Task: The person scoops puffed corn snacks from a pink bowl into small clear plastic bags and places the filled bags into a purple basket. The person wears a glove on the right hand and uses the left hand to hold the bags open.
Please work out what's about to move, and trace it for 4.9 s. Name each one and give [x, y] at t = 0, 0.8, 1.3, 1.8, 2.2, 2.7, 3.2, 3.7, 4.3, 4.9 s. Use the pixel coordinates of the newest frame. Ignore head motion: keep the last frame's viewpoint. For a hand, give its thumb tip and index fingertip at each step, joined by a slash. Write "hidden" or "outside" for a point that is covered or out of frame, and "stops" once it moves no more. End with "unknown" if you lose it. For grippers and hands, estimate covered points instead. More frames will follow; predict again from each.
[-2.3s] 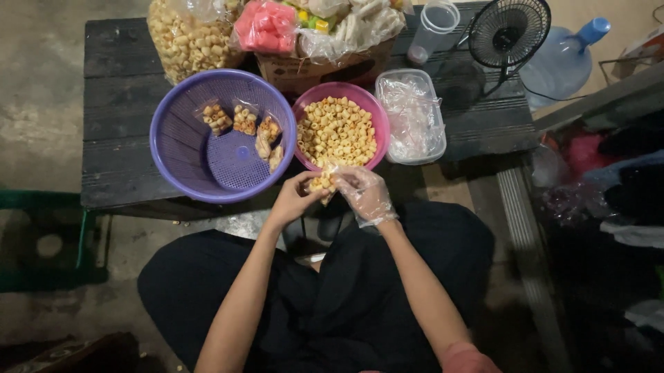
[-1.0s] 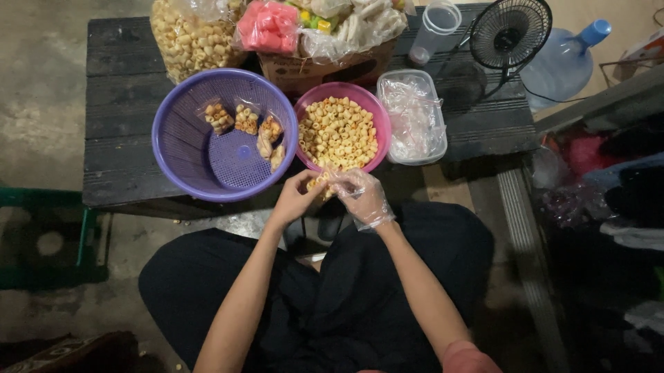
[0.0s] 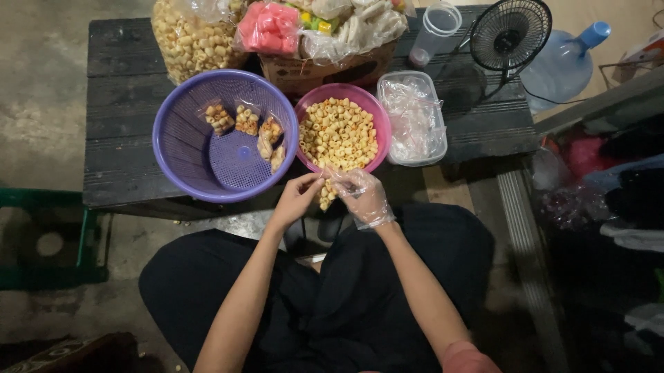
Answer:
small clear bag of puffed corn: [328, 192] [313, 190] [311, 189] [314, 191] [315, 192] [315, 192] [315, 192] [315, 192] [315, 191] [326, 194]
left hand: [324, 182]/[330, 178] [297, 163]/[329, 173] [297, 164]/[326, 173] [298, 166]/[328, 173] [300, 166]/[331, 172] [301, 167]/[331, 173] [299, 166]/[330, 171] [301, 167]/[331, 172] [302, 167]/[330, 170] [337, 203]/[336, 177]
right hand: [332, 185]/[334, 180] [357, 132]/[353, 132] [346, 132]/[351, 132] [337, 117]/[332, 110] [344, 123]/[344, 118] [337, 123]/[330, 118] [336, 124]/[333, 118] [322, 132]/[320, 129] [319, 131]/[318, 122] [338, 181]/[343, 172]

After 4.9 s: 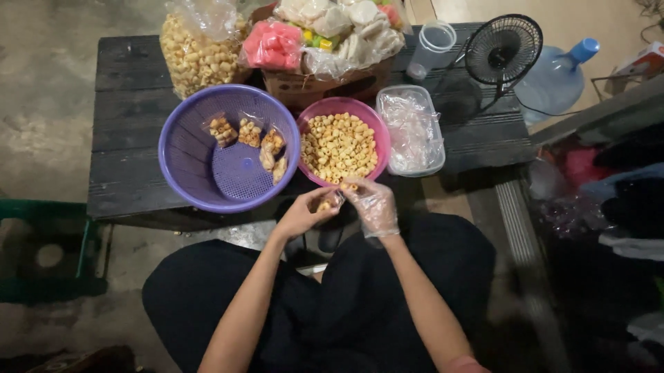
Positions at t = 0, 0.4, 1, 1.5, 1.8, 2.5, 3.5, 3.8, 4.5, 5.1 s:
small clear bag of puffed corn: [327, 203] [323, 200] [320, 198] [324, 201] [323, 200] [330, 202] [280, 172] [252, 179] [259, 182] [266, 186]
left hand: [338, 213]/[336, 187] [336, 211]/[332, 182] [337, 209]/[328, 175] [336, 207]/[333, 187] [335, 204]/[331, 188] [328, 189]/[331, 186] [282, 165]/[284, 164] [258, 172]/[249, 177] [275, 144]/[269, 147] [332, 221]/[328, 219]
right hand: [338, 190]/[344, 182] [336, 196]/[332, 184] [330, 201]/[332, 196] [334, 198]/[335, 192] [333, 196]/[333, 190] [335, 194]/[339, 179] [352, 183]/[349, 182] [350, 182]/[348, 183] [351, 173]/[353, 171] [404, 135]/[419, 119]

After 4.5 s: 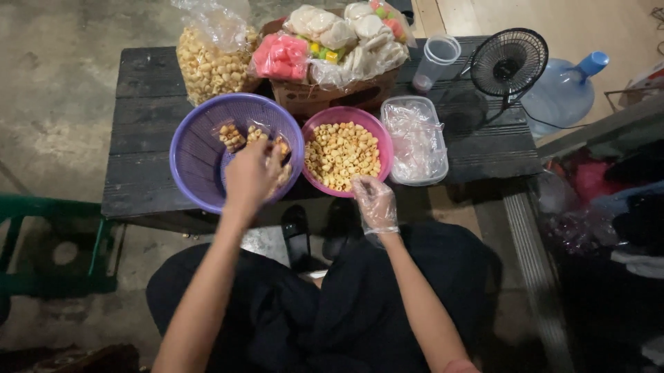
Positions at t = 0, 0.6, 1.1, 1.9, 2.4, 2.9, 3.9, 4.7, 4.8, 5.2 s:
small clear plastic bag: hidden hidden hidden [325, 226] [326, 220] [330, 221] [325, 216] stops
left hand: [281, 151]/[275, 154] [335, 228]/[331, 226] [333, 227]/[327, 225] [338, 204]/[339, 223] [332, 200]/[347, 218] [335, 205]/[347, 232] [327, 199]/[339, 212] [332, 222]/[332, 201] [334, 226]/[331, 200] [335, 231]/[332, 201]
right hand: [354, 181]/[356, 179] [409, 145]/[424, 130] [428, 122]/[429, 129] [324, 225]/[325, 221] [327, 218]/[328, 205] [325, 221]/[328, 217] [350, 181]/[353, 182] [346, 168]/[343, 159] stops

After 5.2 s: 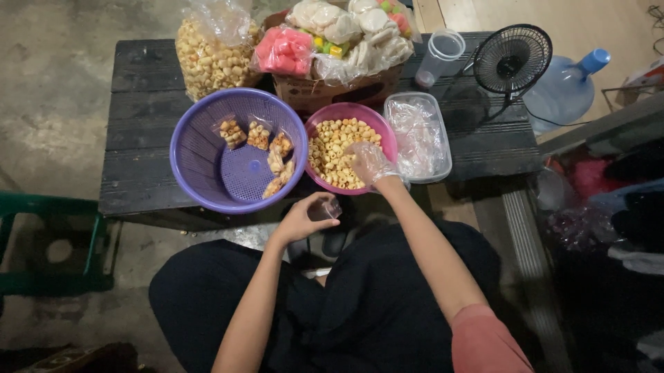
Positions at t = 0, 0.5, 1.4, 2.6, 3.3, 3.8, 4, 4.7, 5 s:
small clear plastic bag: [328, 208] [327, 205] [327, 200] [325, 203] [330, 206] [329, 203] [329, 202] [337, 198] [329, 194]
left hand: [340, 226]/[335, 196] [338, 223]/[331, 193] [340, 218]/[331, 186] [342, 219]/[334, 188] [349, 223]/[343, 187] [345, 219]/[336, 185] [343, 218]/[333, 185] [333, 203]/[324, 184] [332, 200]/[321, 181]
right hand: [352, 163]/[348, 154] [342, 167]/[344, 158] [357, 182]/[353, 173] [336, 202]/[332, 190] [341, 199]/[338, 176] [340, 196]/[338, 180] [337, 200]/[340, 193] [346, 194]/[348, 188] [348, 192]/[350, 189]

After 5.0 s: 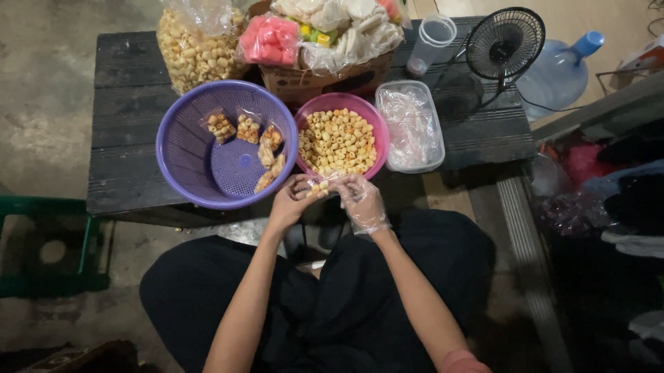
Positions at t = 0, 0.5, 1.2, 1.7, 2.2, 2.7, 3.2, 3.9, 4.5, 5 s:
small clear plastic bag: [321, 188] [322, 188] [327, 190] [328, 199] [333, 199] [329, 198] [333, 201] [324, 205] [322, 200] [321, 200]
left hand: [323, 193]/[312, 174] [323, 194]/[315, 180] [323, 189]/[319, 181] [326, 193]/[324, 190] [324, 194]/[326, 187] [325, 198]/[323, 187] [328, 199]/[327, 193] [334, 215]/[334, 201] [333, 202]/[334, 196] [336, 209]/[335, 204]
right hand: [339, 185]/[341, 182] [335, 187]/[343, 180] [340, 187]/[342, 183] [338, 192]/[341, 186] [347, 184]/[349, 179] [329, 195]/[343, 187] stops

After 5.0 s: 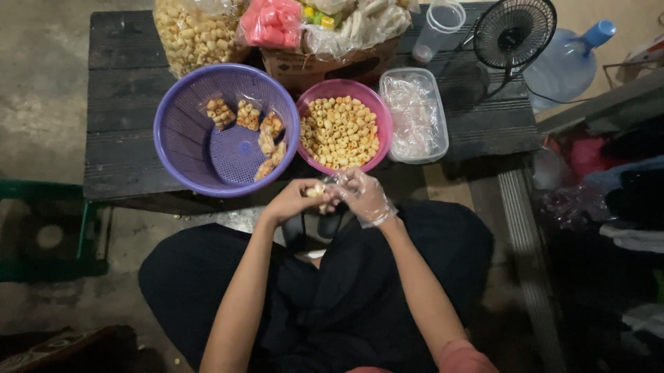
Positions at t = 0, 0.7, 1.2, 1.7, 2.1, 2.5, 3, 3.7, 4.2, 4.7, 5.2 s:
small clear plastic bag: [322, 191] [309, 193] [312, 190] [308, 189] [321, 185] [323, 192] [323, 190] [326, 189] [325, 187] [324, 179] [324, 180]
left hand: [337, 200]/[336, 195] [299, 162]/[330, 175] [317, 177]/[324, 165] [302, 158]/[324, 173] [333, 196]/[330, 172] [339, 210]/[335, 181] [343, 208]/[337, 179] [343, 204]/[338, 172] [338, 200]/[333, 164] [329, 188]/[319, 162] [329, 183]/[323, 168]
right hand: [332, 187]/[342, 182] [332, 142]/[323, 119] [333, 142]/[331, 134] [321, 143]/[319, 134] [344, 154]/[343, 146] [341, 193]/[329, 182] [332, 189]/[333, 178] [342, 186]/[336, 174] [333, 189]/[336, 187] [336, 189]/[340, 178] [336, 187]/[338, 182]

